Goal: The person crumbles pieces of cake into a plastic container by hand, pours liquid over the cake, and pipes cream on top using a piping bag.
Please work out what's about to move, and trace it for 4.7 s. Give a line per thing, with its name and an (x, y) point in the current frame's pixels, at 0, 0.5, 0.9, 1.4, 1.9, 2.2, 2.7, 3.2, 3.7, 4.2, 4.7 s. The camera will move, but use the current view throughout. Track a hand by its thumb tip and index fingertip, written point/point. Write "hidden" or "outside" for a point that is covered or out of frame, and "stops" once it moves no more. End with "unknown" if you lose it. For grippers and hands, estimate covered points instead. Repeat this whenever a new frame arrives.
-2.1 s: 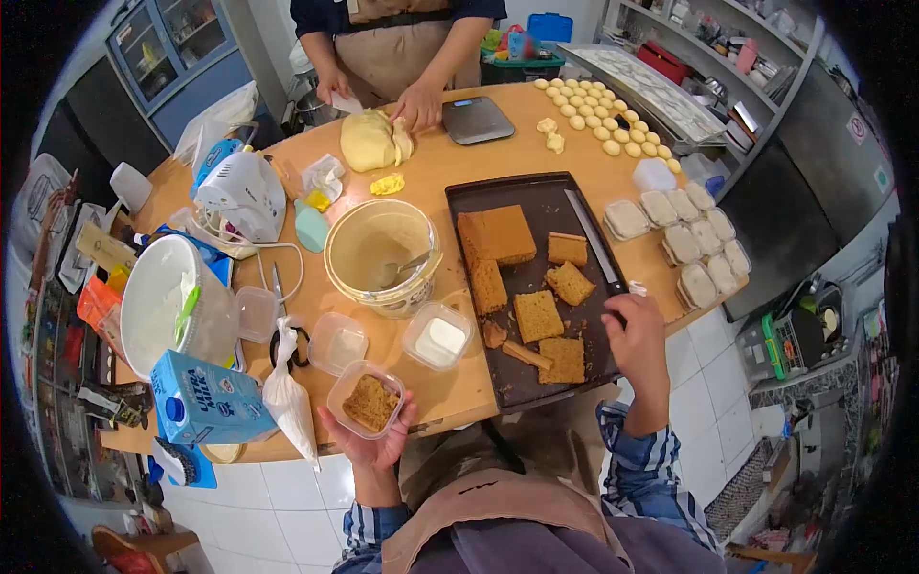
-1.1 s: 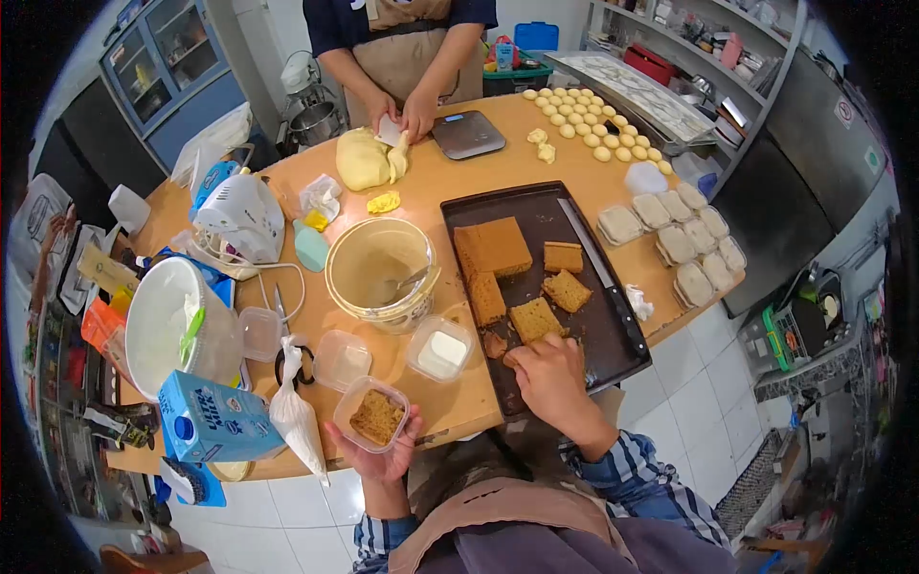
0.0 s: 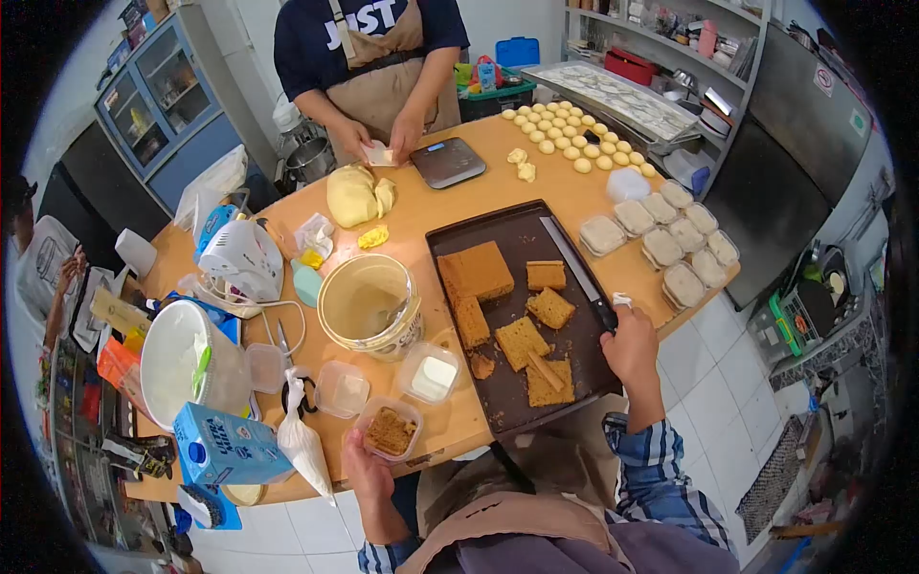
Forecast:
long serrated knife with black handle: (584, 281) (598, 280) (607, 294) (652, 282) (657, 286) (621, 300) (582, 350) (581, 333) (578, 363) stops
square slice of brown cake: (550, 307) (550, 307) (550, 307) (562, 310) (547, 303) (539, 297) (522, 305) (522, 315) (512, 313) (517, 315) (520, 315)
left hand: (350, 431)/(364, 417) (364, 429)/(356, 424) (526, 395)/(508, 367) (566, 331)/(549, 304) (560, 297)/(544, 290) (521, 286)/(538, 280) (508, 288)/(516, 281) (519, 304)/(522, 293) (510, 301)/(516, 291) (514, 301)/(519, 292) (522, 305)/(524, 295)
right hand: (611, 334)/(620, 315) (623, 336)/(631, 314) (630, 366)/(642, 347) (641, 376)/(653, 358) (646, 376)/(659, 361) (626, 382)/(636, 363) (614, 414)/(620, 394) (613, 413)/(622, 399) (611, 411)/(613, 387) stops

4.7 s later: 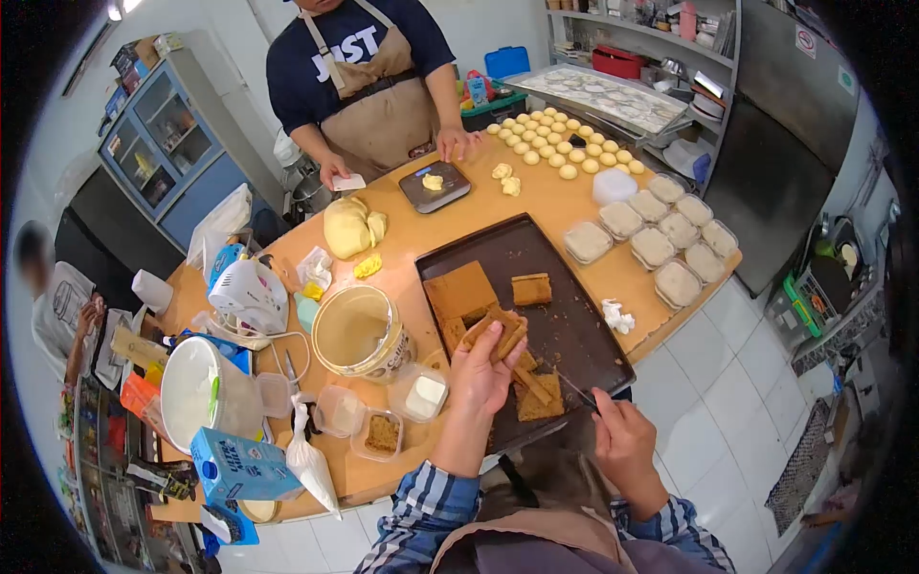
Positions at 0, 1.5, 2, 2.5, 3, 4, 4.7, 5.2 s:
long serrated knife with black handle: (554, 372) (581, 307) (557, 290) stops
square slice of brown cake: (497, 333) (502, 308) (506, 302) (502, 308) stops
small ragged cake offcut: hidden (535, 326) (528, 324) (553, 320) (519, 358) (504, 375) (522, 377) (520, 374)
left hand: (494, 324)/(499, 313) (509, 312)/(497, 300) (510, 312)/(500, 301) (515, 317)/(500, 299) (504, 355)/(513, 345) (494, 376)/(502, 368) (506, 371)/(512, 369) (501, 366)/(505, 362)
right hand: (600, 418)/(596, 393) (602, 351)/(606, 330) (538, 331)/(539, 322) (554, 332)/(566, 306) (530, 372)/(531, 344) (513, 384)/(517, 358) (519, 381)/(520, 362) (529, 384)/(527, 354)

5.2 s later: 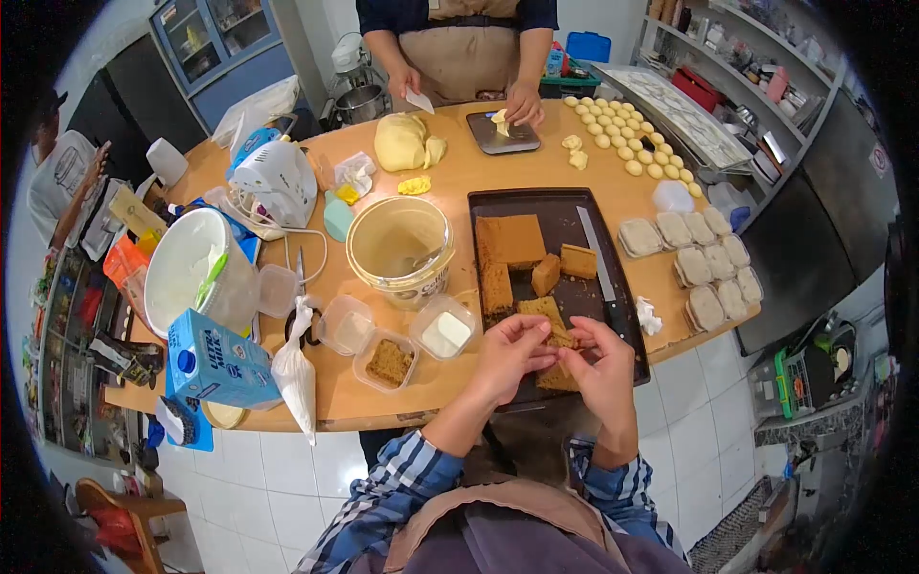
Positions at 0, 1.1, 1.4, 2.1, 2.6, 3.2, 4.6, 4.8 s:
small ragged cake offcut: (563, 339) (563, 345) (570, 351) (578, 351) (578, 346) (589, 318) (593, 312) (593, 312)
left hand: (547, 325)/(547, 323) (560, 354)/(564, 341) (565, 361)/(568, 349) (565, 358)/(568, 351) (561, 343)/(562, 334) (550, 324)/(548, 319) (582, 342)/(584, 335) (579, 343)/(581, 333)
right hand: (567, 352)/(574, 322) (571, 357)/(581, 324) (576, 361)/(586, 327) (576, 364)/(584, 330) (578, 356)/(586, 326) (588, 324)/(596, 301) (590, 350)/(591, 328) (591, 349)/(591, 329)

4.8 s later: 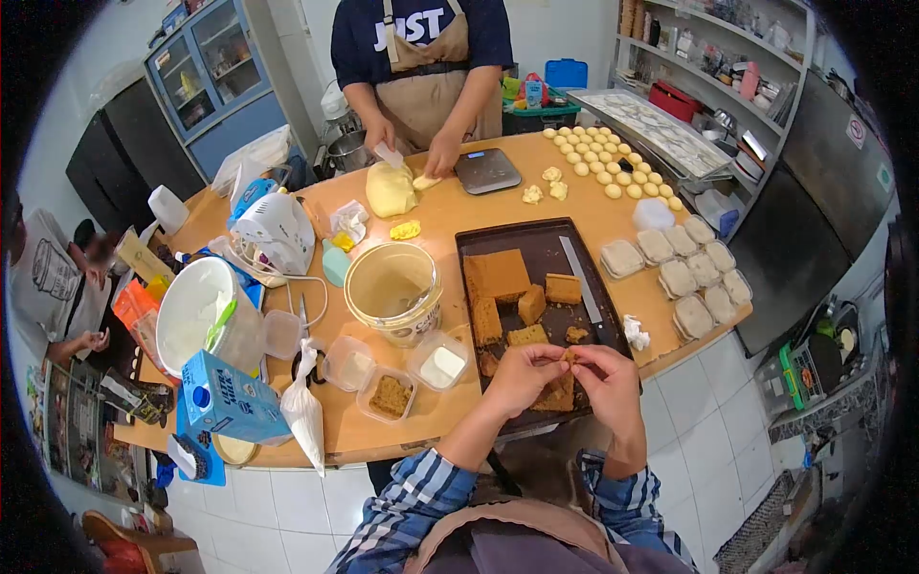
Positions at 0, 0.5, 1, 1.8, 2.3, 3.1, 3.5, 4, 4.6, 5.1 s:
left hand: (566, 364)/(568, 355) (566, 358)/(558, 344) (563, 359)/(562, 349) (571, 374)/(573, 353) (571, 372)/(571, 351) (559, 359)/(562, 343) (559, 357)/(563, 341) (557, 358)/(560, 341) (554, 362)/(556, 344) (545, 373)/(539, 349)
right hand: (577, 369)/(575, 350) (579, 362)/(580, 347) (572, 364)/(576, 355) (573, 365)/(578, 352) (576, 360)/(579, 350) (565, 350)/(567, 340) (564, 352)/(566, 337) (568, 356)/(564, 337) (562, 358)/(562, 340) (559, 357)/(558, 346)

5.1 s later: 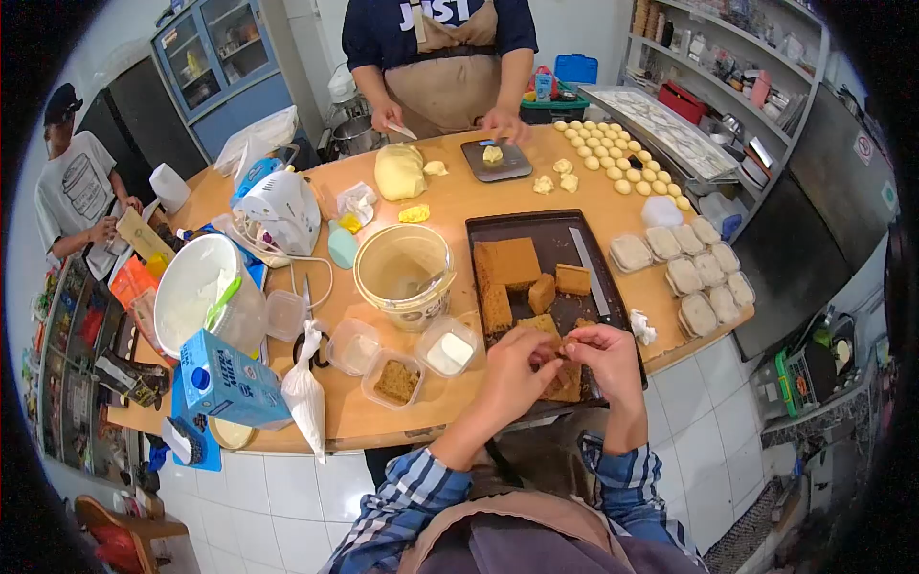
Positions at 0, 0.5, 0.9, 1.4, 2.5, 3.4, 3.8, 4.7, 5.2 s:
left hand: (557, 362)/(552, 338) (380, 423)/(361, 408) (394, 416)/(370, 399) (398, 411)/(380, 388) (410, 406)/(380, 382) (397, 381)/(382, 362) (396, 373)/(388, 358) (396, 371)/(391, 358) (398, 374)/(396, 363)
right hand: (570, 347)/(569, 336) (492, 353)/(490, 341) (401, 375)/(392, 364) (409, 370)/(397, 360) (400, 380)/(394, 373) (394, 361)/(391, 352) (399, 363)/(399, 350) (406, 358)/(402, 352) (408, 356)/(407, 348)

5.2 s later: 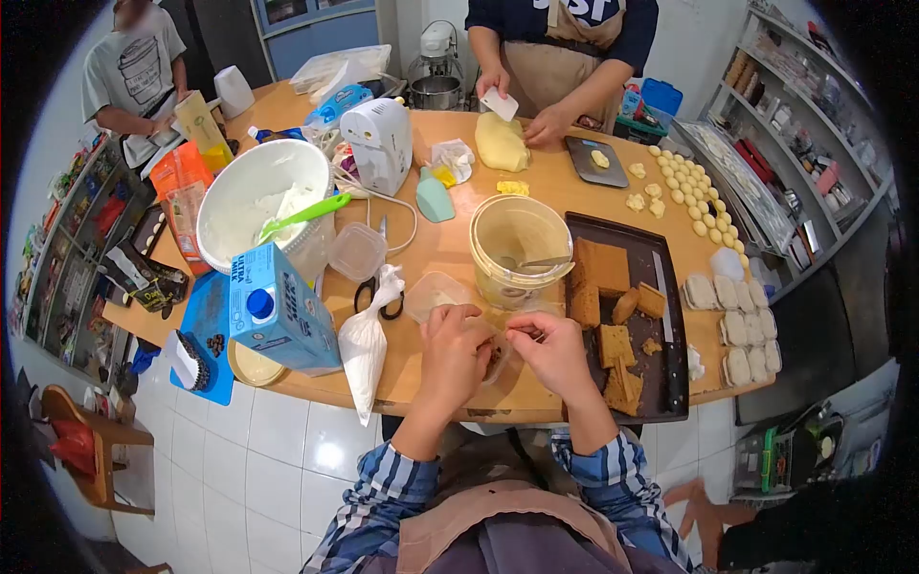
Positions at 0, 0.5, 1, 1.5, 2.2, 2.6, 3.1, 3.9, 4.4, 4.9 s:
clear plastic container with cake: (488, 353) (484, 355) (479, 353) (479, 360) (512, 393) (518, 390) (527, 393) (537, 399) (536, 400) (502, 393)
left hand: (488, 349)/(491, 337) (476, 357)/(485, 343) (489, 391)/(450, 354) (498, 382)/(439, 338) (528, 414)/(487, 367) (534, 413)/(495, 365) unknown
right hand: (510, 334)/(509, 325) (627, 335)/(629, 327) (625, 352)/(631, 339) (559, 383)/(557, 359) (553, 404)/(547, 361) (568, 407)/(560, 369) (563, 408)/(549, 370) (561, 411)/(559, 362) (579, 398)/(595, 358) (573, 410)/(584, 373)

